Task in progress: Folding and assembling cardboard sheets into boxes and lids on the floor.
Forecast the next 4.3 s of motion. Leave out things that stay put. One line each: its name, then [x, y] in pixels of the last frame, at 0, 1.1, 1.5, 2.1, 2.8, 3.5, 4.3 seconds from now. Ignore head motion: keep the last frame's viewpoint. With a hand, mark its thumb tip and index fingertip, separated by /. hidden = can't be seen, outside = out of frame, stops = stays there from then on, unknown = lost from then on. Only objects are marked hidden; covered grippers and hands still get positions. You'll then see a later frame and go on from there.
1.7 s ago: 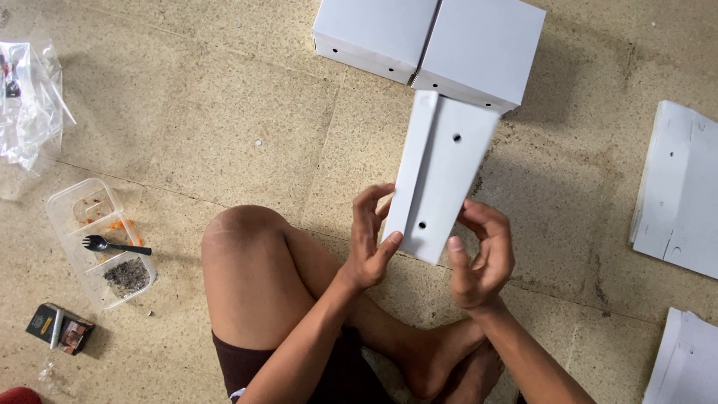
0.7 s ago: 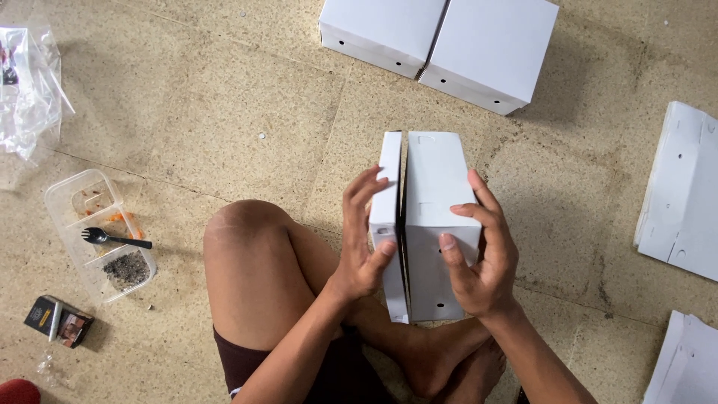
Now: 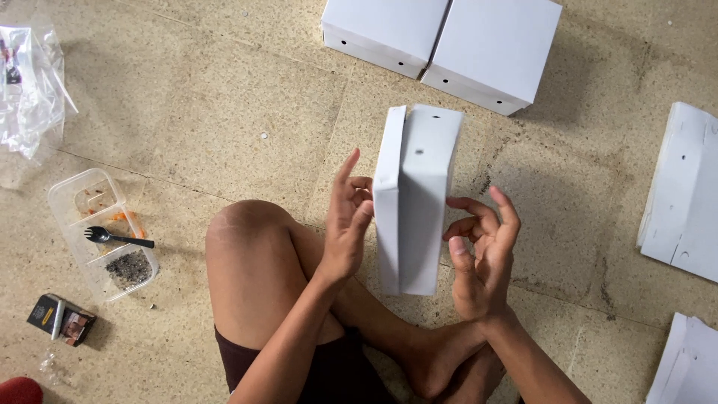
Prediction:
white cardboard box with lid: [415, 196] [410, 247] [400, 272] [405, 282] [447, 217] [460, 200] [602, 246]
left hand: [372, 201]/[356, 153] [407, 228]/[399, 172] [404, 261]/[406, 179] [420, 271]/[413, 181] [397, 232]/[398, 174] [469, 305]/[459, 232] [380, 206]/[366, 169]
right hand: [457, 243]/[493, 187] [445, 227]/[476, 188] [445, 229]/[442, 204] [460, 239]/[454, 218] [475, 262]/[487, 226] [449, 244]/[515, 200] [569, 201]/[608, 195]

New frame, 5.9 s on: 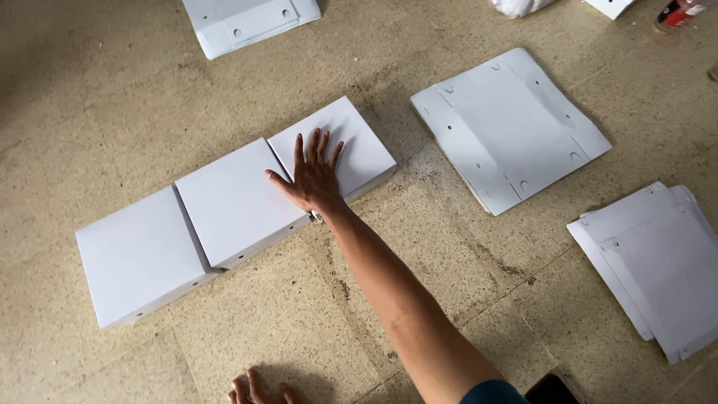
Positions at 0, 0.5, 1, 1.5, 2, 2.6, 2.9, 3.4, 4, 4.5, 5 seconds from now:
foldable white cardboard box sheet: [510, 129] [510, 129] [510, 129] [504, 117] [576, 54] [446, 186] [370, 316] [346, 342] [334, 326] [314, 334] [331, 374]
right hand: [269, 174]/[301, 136] [486, 165]/[506, 143] [464, 184]/[485, 151] [495, 161]/[502, 169] [574, 153]/[586, 157] outside/[454, 395] [461, 282]/[460, 276] [434, 319]/[424, 306] [431, 333]/[407, 323] [416, 341]/[398, 317] [388, 367]/[358, 322]

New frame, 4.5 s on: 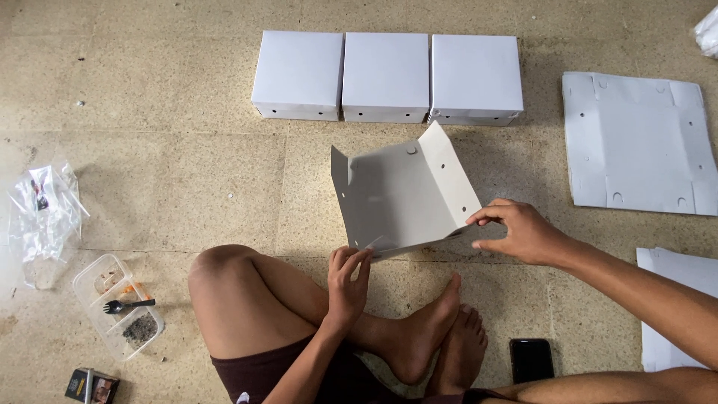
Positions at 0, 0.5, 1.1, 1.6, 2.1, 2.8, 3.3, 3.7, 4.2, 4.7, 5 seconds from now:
foldable white cardboard box sheet: [399, 200] [410, 221] [409, 214] [401, 210] [399, 208] [394, 208] [381, 203] [382, 213] [442, 250] [437, 251] [432, 249]
left hand: [370, 256]/[375, 250] [405, 302]/[406, 275] [455, 293]/[439, 244] [449, 277]/[411, 235] [447, 260]/[448, 246] [447, 258]/[445, 245] [437, 245]/[434, 233] [444, 256]/[443, 241] [431, 246]/[451, 254] [437, 228]/[438, 224] [455, 239]/[457, 233]
right hand: [481, 247]/[475, 224] [472, 223]/[463, 186] [445, 268]/[447, 207] [455, 253]/[461, 260] [456, 250]/[454, 250] [453, 256]/[460, 254] [455, 255]/[437, 237] [447, 256]/[458, 267] [452, 249]/[465, 184] [474, 228]/[475, 216] [467, 226]/[466, 226]

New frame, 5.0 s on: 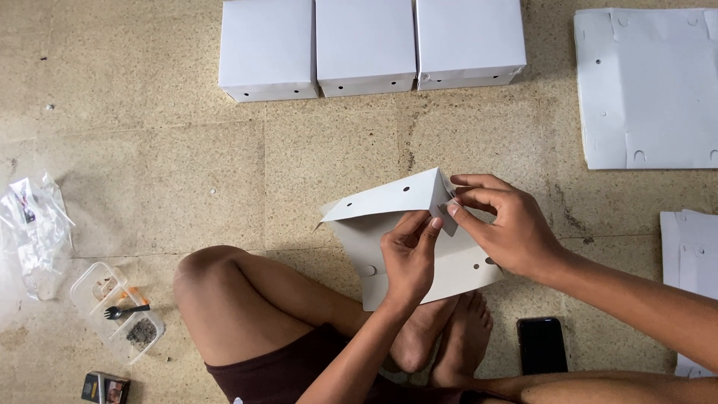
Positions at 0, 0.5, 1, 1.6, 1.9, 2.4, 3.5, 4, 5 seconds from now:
foldable white cardboard box sheet: [413, 238] [408, 239] [407, 240] [402, 240] [399, 235] [379, 215] [405, 275] [413, 295] [381, 208]
left hand: [440, 221]/[443, 214] [440, 219]/[442, 217] [441, 221]/[440, 219] [443, 223]/[439, 229] [431, 208]/[428, 208] [441, 237]/[455, 234] [303, 231]/[337, 222] [302, 216]/[335, 223] [443, 274]/[446, 242]
right hand: [451, 207]/[451, 206] [451, 213]/[454, 213] [447, 219]/[453, 213] [450, 225]/[449, 220] [450, 228]/[448, 213] [470, 195]/[460, 170] [476, 200]/[453, 202] [465, 204]/[445, 208] [454, 235]/[449, 236]

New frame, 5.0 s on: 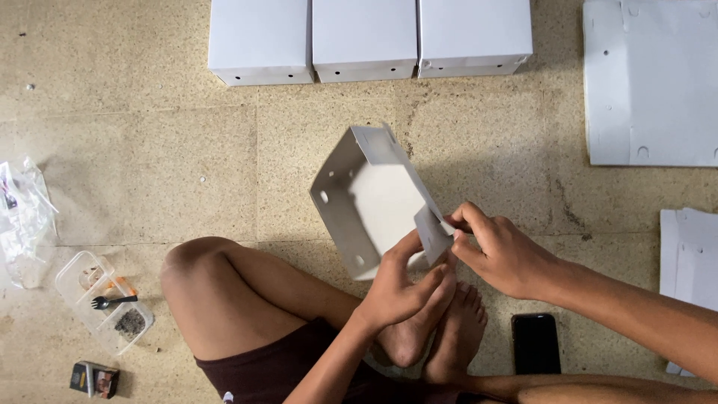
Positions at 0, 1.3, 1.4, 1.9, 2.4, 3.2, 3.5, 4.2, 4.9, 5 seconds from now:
foldable white cardboard box sheet: [381, 202] [374, 211] [375, 213] [376, 214] [376, 212] [370, 221] [368, 221] [391, 229] [406, 252] [403, 250]
left hand: [444, 273]/[449, 239] [426, 252]/[425, 232] [428, 251]/[425, 230] [433, 252]/[434, 231] [436, 242]/[435, 227] [434, 245]/[432, 234] [431, 244]/[429, 230] [439, 287]/[444, 257] [407, 237]/[408, 220] [414, 240]/[413, 226]
right hand: [457, 233]/[453, 232] [443, 244]/[438, 245] [440, 240]/[437, 243] [442, 242]/[437, 238] [436, 237]/[433, 235] [436, 244]/[435, 240] [434, 249]/[425, 241] [429, 263]/[436, 190] [431, 242]/[431, 224] [433, 233]/[433, 228]

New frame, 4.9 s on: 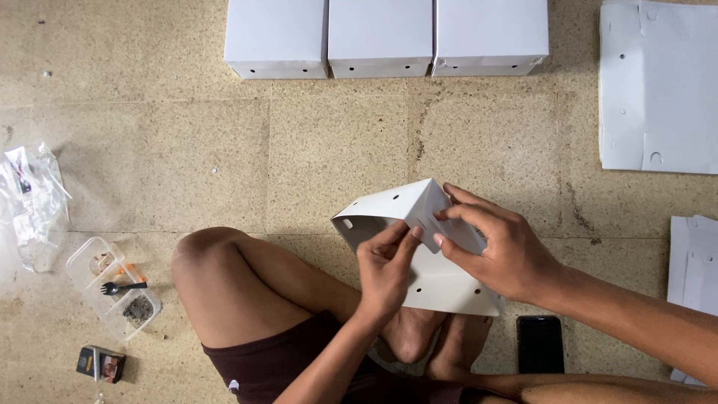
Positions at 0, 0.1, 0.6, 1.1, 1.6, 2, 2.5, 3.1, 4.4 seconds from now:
foldable white cardboard box sheet: [417, 247] [415, 245] [410, 248] [404, 245] [397, 241] [397, 234] [401, 204] [412, 201] [374, 183]
left hand: [420, 232]/[420, 215] [426, 235]/[425, 221] [430, 236]/[434, 235] [433, 230]/[435, 232] [423, 231]/[421, 231] [418, 233]/[419, 223] [451, 274]/[454, 246] [411, 262]/[327, 206] [360, 239]/[359, 205]
right hand: [443, 238]/[444, 220] [446, 228]/[446, 224] [446, 234]/[445, 234] [446, 235]/[447, 225] [451, 234]/[443, 235] [447, 263]/[427, 231] [456, 267]/[445, 176] [466, 212]/[472, 185] [466, 241]/[472, 208]

